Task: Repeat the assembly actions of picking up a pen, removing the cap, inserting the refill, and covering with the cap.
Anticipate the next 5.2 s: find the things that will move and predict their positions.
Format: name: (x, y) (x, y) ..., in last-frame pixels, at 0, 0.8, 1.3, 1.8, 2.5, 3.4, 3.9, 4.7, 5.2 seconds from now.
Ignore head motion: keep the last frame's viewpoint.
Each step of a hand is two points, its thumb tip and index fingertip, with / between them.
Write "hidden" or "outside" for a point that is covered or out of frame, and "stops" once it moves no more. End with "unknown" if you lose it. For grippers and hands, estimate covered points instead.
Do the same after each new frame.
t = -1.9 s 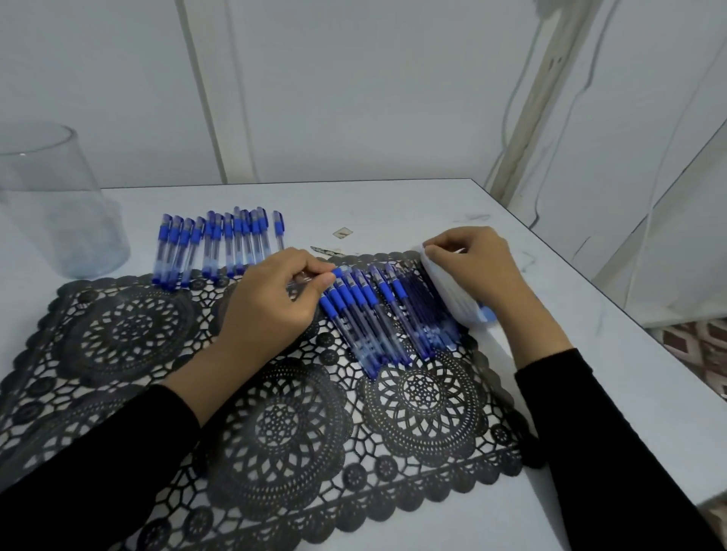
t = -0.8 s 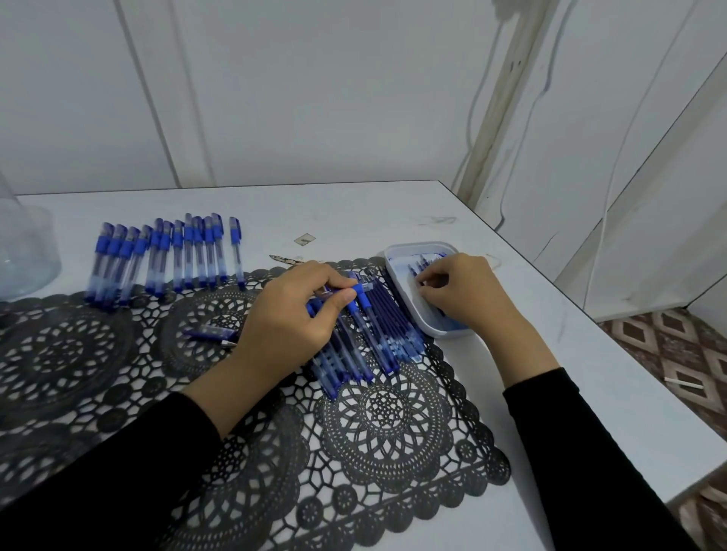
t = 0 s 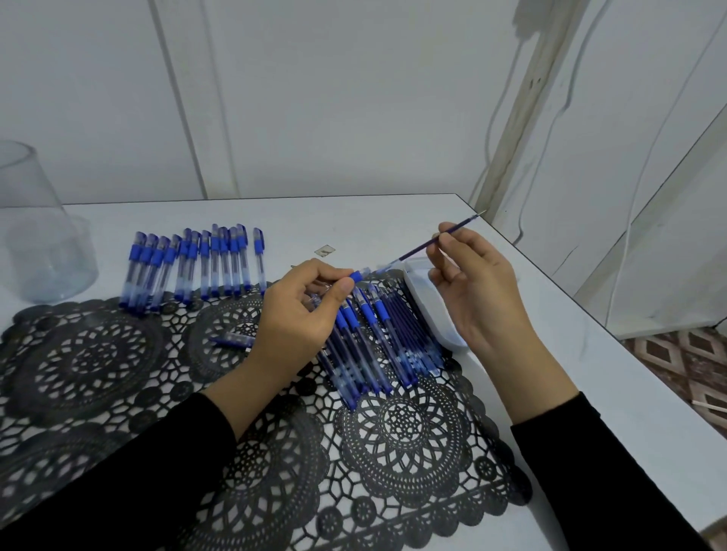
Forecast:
blue gel pen with clear barrel: (323, 292) (324, 293) (326, 294) (322, 292) (322, 292) (163, 335) (164, 340) (167, 346) (171, 345)
blue ink refill: (429, 243) (427, 244) (423, 248) (409, 252) (372, 273) hidden hidden hidden hidden
small metal pen tip cone: hidden hidden hidden hidden hidden hidden (242, 345) (231, 329) (233, 331)
left hand: (346, 281)/(349, 278) (349, 281)/(352, 279) (351, 283)/(355, 279) (345, 282)/(349, 278) (346, 282)/(347, 279) (194, 321)/(193, 318) (200, 329)/(198, 319) (204, 336)/(205, 325) (208, 337)/(209, 324)
right hand: (439, 240)/(440, 230) (438, 239)/(438, 229) (437, 242)/(440, 233) (420, 250)/(422, 239) (386, 273)/(384, 263) (255, 349)/(256, 348) (243, 350)/(246, 351) (238, 324)/(231, 325) (234, 324)/(240, 335)

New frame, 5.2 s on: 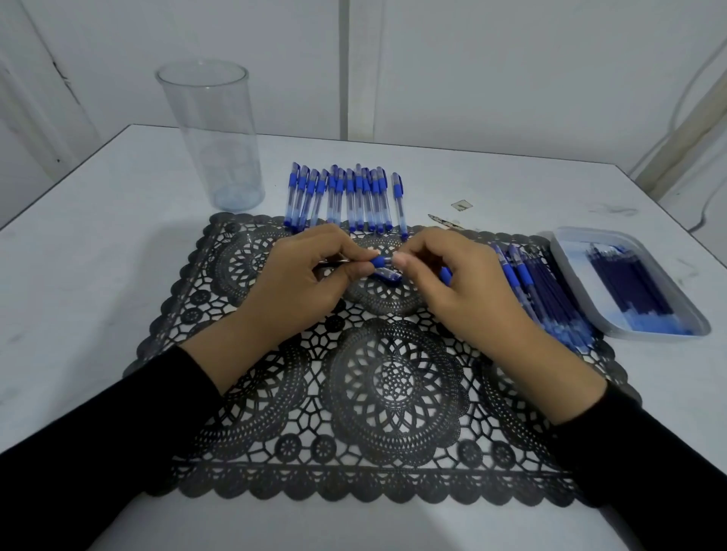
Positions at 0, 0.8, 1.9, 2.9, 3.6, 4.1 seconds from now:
blue gel pen with clear barrel: (338, 262) (340, 262) (315, 250) (336, 260) (340, 261) (402, 247)
clear pen cap with blue clip: (386, 274) (386, 274) (377, 272) (401, 257) (400, 261) (443, 200)
small metal pen tip cone: (394, 260) (400, 257) (369, 241) hidden hidden hidden
left hand: (368, 263)/(369, 251) (368, 262)/(369, 249) (343, 246)/(345, 237) (364, 262)/(363, 249) (365, 262)/(368, 250) (332, 227)/(345, 208)
right hand: (397, 254)/(400, 266) (397, 259)/(395, 248) (380, 273)/(381, 252) (406, 263)/(401, 248) (396, 268)/(393, 253) (444, 204)/(450, 183)

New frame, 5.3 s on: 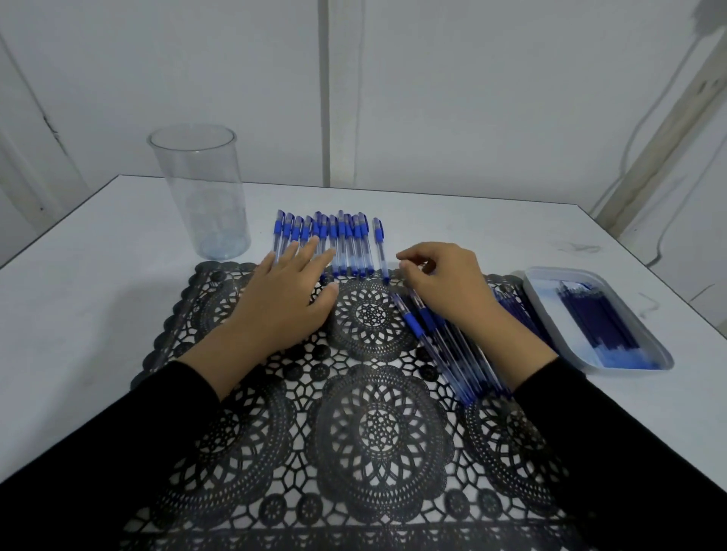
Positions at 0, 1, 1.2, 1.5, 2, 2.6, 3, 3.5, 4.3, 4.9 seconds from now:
blue gel pen with clear barrel: (382, 250) (380, 237) (365, 243) (356, 266) (306, 318) (311, 328) (314, 326) (291, 310) (301, 316) (306, 326)
clear pen cap with blue clip: (377, 225) (366, 203) (350, 194) (345, 205) (354, 301) (362, 315) (370, 312) (374, 308) (367, 334) (367, 334)
small metal pen tip cone: hidden hidden hidden hidden hidden hidden hidden (339, 288) (358, 299) (364, 312)
left hand: (334, 280)/(332, 241) (332, 244)/(334, 215) (351, 243)/(346, 210) (348, 252)/(340, 217) (328, 316)/(344, 288) (333, 322)/(350, 291) (329, 319)/(354, 291) (315, 300)/(312, 292) (327, 310)/(334, 295) (336, 319)/(342, 306)
right hand: (404, 258)/(398, 255) (387, 241)/(384, 229) (373, 256)/(371, 238) (363, 286)/(364, 263) (361, 310)/(360, 285) (368, 319)/(363, 311) (375, 316)/(368, 309) (384, 312)/(377, 299) (378, 305)/(372, 290) (368, 305)/(371, 308)

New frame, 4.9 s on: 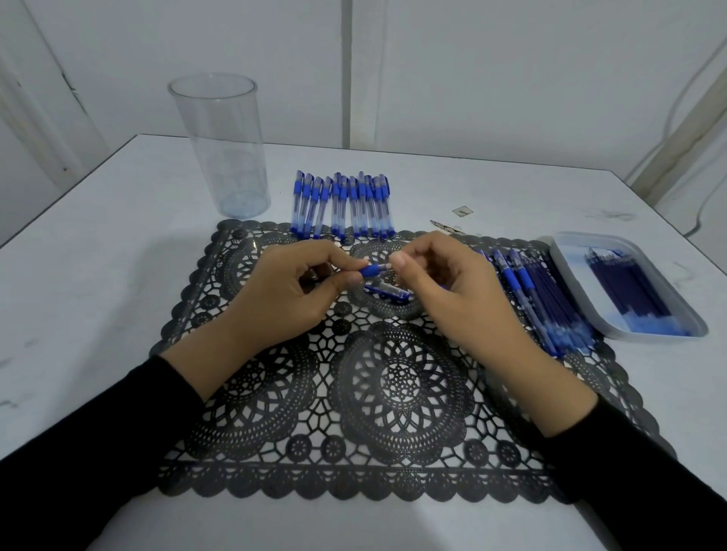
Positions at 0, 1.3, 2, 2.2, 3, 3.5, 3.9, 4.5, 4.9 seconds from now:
blue gel pen with clear barrel: (332, 276) (322, 273) (324, 273) (324, 273) (315, 263) (328, 264) (417, 255) (455, 256) (504, 260)
blue ink refill: hidden hidden hidden hidden (402, 244) (514, 225) (577, 283) hidden hidden
small metal pen tip cone: (389, 266) (406, 263) (397, 271) (398, 276) hidden hidden hidden hidden hidden
left hand: (360, 274)/(365, 262) (350, 273)/(357, 261) (352, 272)/(353, 263) (351, 272)/(354, 263) (344, 262)/(348, 247) (356, 259)/(363, 244) (447, 253)/(448, 245) (480, 258)/(485, 255) (531, 259)/(537, 258)
right hand: (392, 260)/(395, 264) (414, 265)/(403, 260) (410, 272)/(392, 271) (417, 256)/(401, 250) (444, 240)/(448, 232) (555, 188)/(547, 179) (569, 227)/(563, 220) (553, 245)/(559, 271) (619, 255)/(610, 253)

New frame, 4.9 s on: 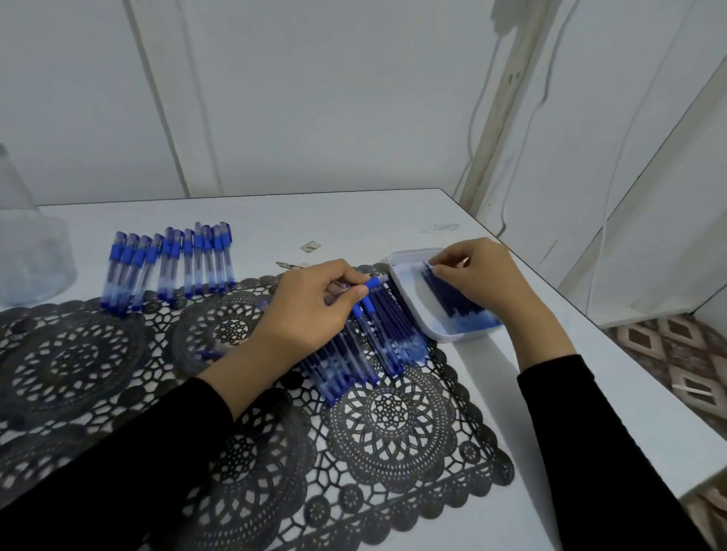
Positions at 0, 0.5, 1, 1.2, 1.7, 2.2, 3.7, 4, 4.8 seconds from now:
blue gel pen with clear barrel: (337, 293) (345, 296) (343, 295) (342, 296) (312, 283) (313, 284) (304, 277) (261, 289) (133, 334)
blue ink refill: hidden hidden (434, 293) (435, 292) (420, 221) (414, 224) (364, 240) (321, 256) hidden
left hand: (360, 287)/(365, 285) (366, 290)/(372, 286) (365, 289)/(371, 285) (365, 289)/(371, 284) (339, 274)/(345, 265) (340, 276)/(345, 267) (326, 269)/(330, 258) (285, 280)/(288, 269) (165, 321)/(169, 308)
right hand: (437, 266)/(431, 265) (436, 283)/(425, 283) (433, 286)/(417, 287) (433, 281)/(420, 271) (428, 217)/(429, 204) (427, 216)/(427, 206) (377, 238)/(379, 229) (344, 250)/(341, 243) (245, 333)/(234, 330)

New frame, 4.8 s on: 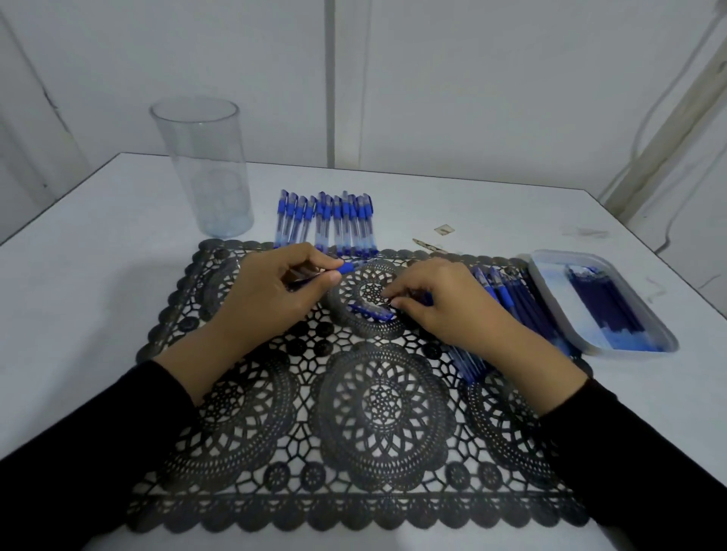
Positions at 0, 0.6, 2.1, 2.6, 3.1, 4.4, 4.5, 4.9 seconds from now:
blue gel pen with clear barrel: (311, 276) (318, 284) (326, 284) (326, 285) (324, 283) (320, 283) (323, 283) (328, 284)
clear pen cap with blue clip: (373, 311) (373, 311) (373, 311) (373, 311) (373, 311) (399, 273) (394, 277) (388, 282)
small metal pen tip cone: (385, 299) (390, 271) (384, 276) (380, 277) (380, 276) hidden hidden hidden
left hand: (336, 271)/(341, 261) (343, 283)/(348, 268) (350, 285)/(356, 270) (350, 286)/(356, 270) (348, 284)/(352, 269) (345, 284)/(350, 266) (347, 285)/(353, 266) (348, 284)/(356, 271)
right hand: (392, 297)/(380, 292) (399, 275)/(392, 269) (381, 278)/(375, 267) (385, 269)/(379, 276) (379, 279)/(375, 273) (404, 275)/(397, 263) (398, 281)/(393, 266) (389, 287)/(384, 272)

